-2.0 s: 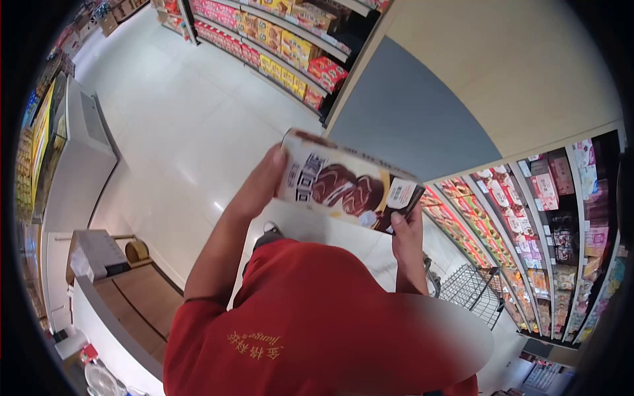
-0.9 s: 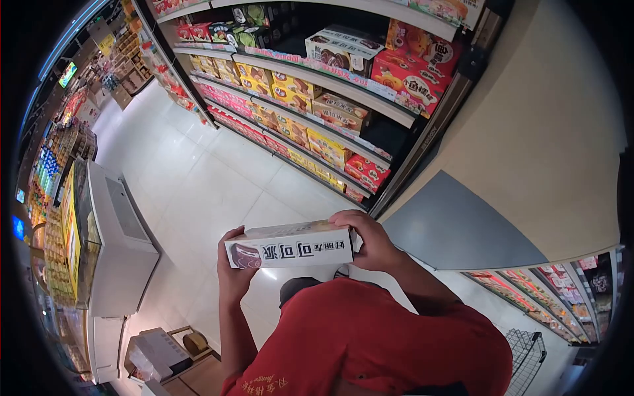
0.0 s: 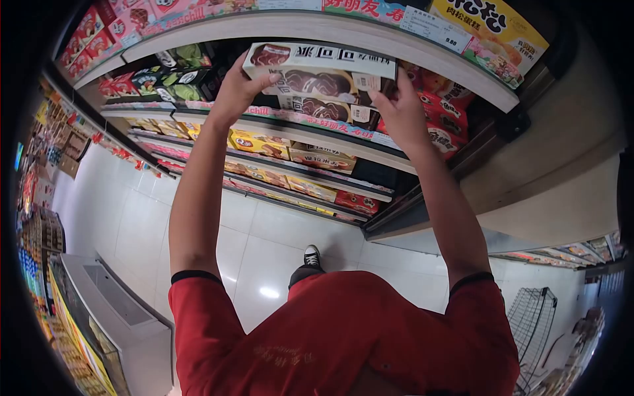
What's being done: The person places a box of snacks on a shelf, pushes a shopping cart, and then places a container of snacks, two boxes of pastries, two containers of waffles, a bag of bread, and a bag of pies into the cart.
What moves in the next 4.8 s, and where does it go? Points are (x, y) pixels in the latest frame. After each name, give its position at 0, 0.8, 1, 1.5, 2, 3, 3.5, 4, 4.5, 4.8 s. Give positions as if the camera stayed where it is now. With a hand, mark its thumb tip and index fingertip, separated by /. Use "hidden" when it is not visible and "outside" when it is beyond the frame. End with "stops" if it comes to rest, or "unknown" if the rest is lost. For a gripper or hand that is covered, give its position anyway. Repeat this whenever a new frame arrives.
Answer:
wire shopping cart: (532, 332) (532, 332) (532, 332) (532, 332) (532, 332) (532, 332) (524, 367) (524, 366) (532, 363) (539, 360)
left hand: (278, 76)/(271, 55) (300, 85)/(290, 67) (300, 87)/(290, 69) (264, 97)/(246, 80) (435, 362)/(450, 358) (488, 395)/(492, 395) outside outside outside/(517, 395) (523, 380)/(527, 380)
right hand: (373, 92)/(385, 66) (375, 104)/(394, 83) (373, 107)/(395, 86) (377, 238)/(383, 214) (455, 331)/(449, 323) outside outside outside outside outside

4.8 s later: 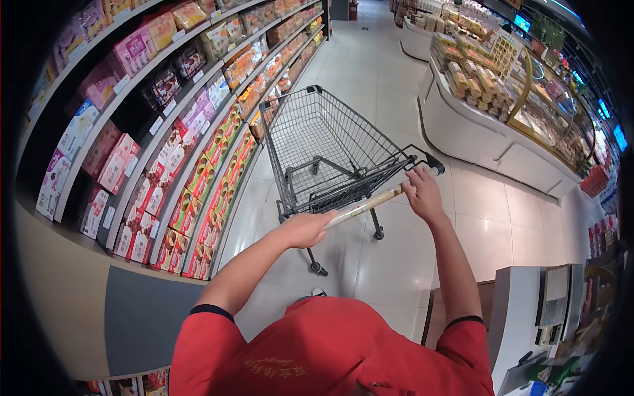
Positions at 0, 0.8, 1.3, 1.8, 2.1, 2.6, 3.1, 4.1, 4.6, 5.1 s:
wire shopping cart: (332, 150) (340, 128) (351, 110) (356, 89) (358, 79) (359, 68) (358, 61) (361, 43) (359, 37) (361, 32)
left hand: (324, 233)/(332, 213) (292, 156)/(287, 155) (318, 114)/(314, 113) (328, 80)/(326, 78) (335, 66)/(332, 65) (339, 51)/(338, 50) (344, 40)/(342, 40) (348, 25)/(347, 24) (351, 19)/(350, 19) (355, 15)/(354, 15)
right hand: (406, 183)/(410, 174) (376, 143)/(382, 151) (390, 106)/(395, 105) (387, 75)/(391, 73) (387, 64)/(391, 63) (374, 44)/(376, 42) (366, 37)/(365, 33) (377, 24)/(378, 25) (377, 18)/(378, 19) (379, 15)/(380, 16)

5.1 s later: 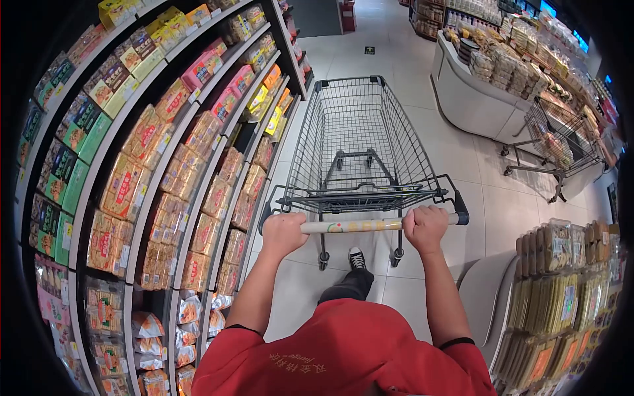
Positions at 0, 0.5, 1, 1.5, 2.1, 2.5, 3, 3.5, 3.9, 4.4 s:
wire shopping cart: (357, 147) (362, 65) (374, 39) (378, 22) (361, 19) (358, 24) (357, 33) (340, 16) (337, 21) (328, 22)
left hand: (305, 227)/(299, 227) (332, 143)/(327, 139) (359, 93)/(357, 93) (379, 65)/(377, 61) (368, 63)/(369, 59) (349, 71)/(348, 69) (323, 70)/(320, 70) (306, 53)/(304, 54) (254, 34)/(250, 34) (236, 26)/(227, 25)
right hand: (411, 213)/(415, 222) (425, 128)/(429, 137) (431, 84)/(436, 91) (393, 54)/(395, 62) (386, 41)/(394, 47) (396, 37)/(404, 44) (410, 31)/(416, 37) (342, 38)/(343, 36) (329, 44)/(336, 48) (329, 44)/(336, 46)

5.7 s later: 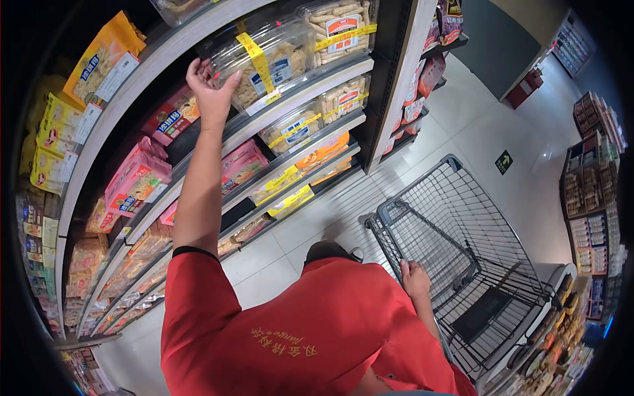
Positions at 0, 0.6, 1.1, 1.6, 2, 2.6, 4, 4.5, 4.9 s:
clear snack container with yellow tape: (258, 65) (264, 70) (316, 154) (348, 196) (357, 196) (359, 192) (444, 228) (414, 225) (412, 230)
left hand: (239, 72)/(200, 59) (248, 95)/(222, 62) (252, 130)/(265, 120) (304, 187)/(319, 179) (317, 196)/(327, 186) (322, 192)/(330, 182) (357, 226)/(360, 214) (322, 232)/(324, 220) (308, 220)/(309, 210)
right hand: (404, 261)/(409, 267) (403, 263)/(408, 266) (423, 219)/(416, 185) (388, 222)/(390, 194) (393, 225)/(398, 198) (394, 222)/(400, 196) (455, 250)/(451, 246) (420, 244)/(419, 243) (410, 252)/(406, 256)

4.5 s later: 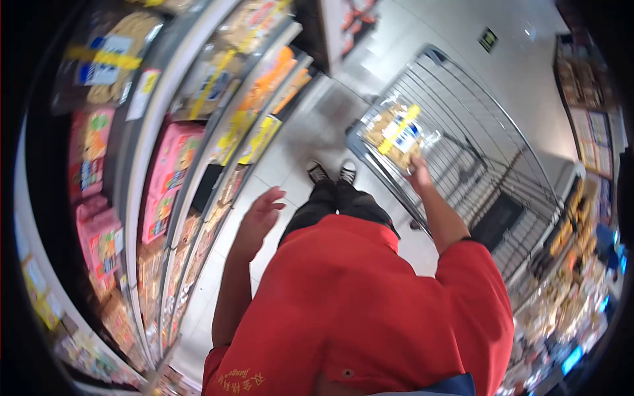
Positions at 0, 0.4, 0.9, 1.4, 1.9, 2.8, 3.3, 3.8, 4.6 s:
pink sachima pastry box: (105, 243) (105, 243) (105, 243) (101, 248) (101, 254) (268, 228) (335, 218) (338, 235) (381, 225)
left hand: (277, 212)/(278, 188) (257, 202)/(257, 183) (140, 191)/(134, 175) (102, 262)/(81, 252) (106, 260)/(88, 251) (252, 239)/(256, 198) (221, 272)/(241, 228) (275, 268)/(276, 239) (289, 237)/(303, 209)
right hand: (412, 157)/(411, 154) (403, 166)/(400, 170) (382, 159)/(384, 150) (370, 164)/(375, 158) (366, 168)/(373, 164) (306, 255)/(291, 219) (386, 239)/(364, 208) (464, 239)/(426, 195) (461, 229)/(446, 187)

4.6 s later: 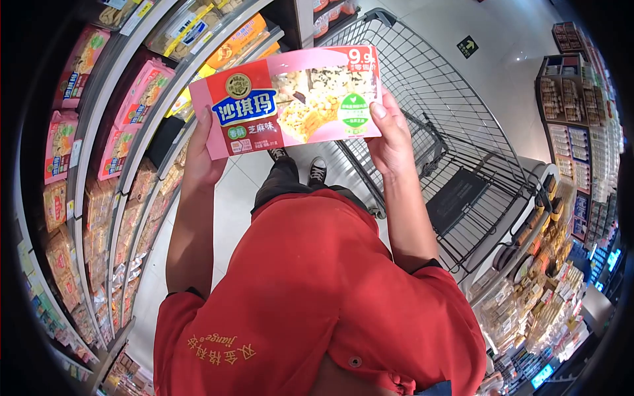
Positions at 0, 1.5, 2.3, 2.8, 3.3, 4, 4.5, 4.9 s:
wire shopping cart: (436, 144) (436, 144) (436, 144) (436, 144) (400, 130) (345, 186) (327, 210) (307, 219)
pink sachima pastry box: (287, 101) (329, 117) (362, 58) (348, 59) (210, 241) stops
left hand: (200, 110)/(223, 96) (258, 110)/(274, 101) (193, 149)/(200, 145) (201, 155)/(208, 150) (220, 191)/(225, 184) (262, 233)/(264, 216) (247, 265)/(239, 257) (236, 275)/(229, 270)
right hand: (375, 102)/(364, 79) (391, 140)/(384, 118) (405, 83)/(395, 82) (386, 92)/(391, 98) (318, 141)/(327, 137) (277, 230)/(282, 223) (486, 248)/(504, 237) (486, 242)/(505, 223)

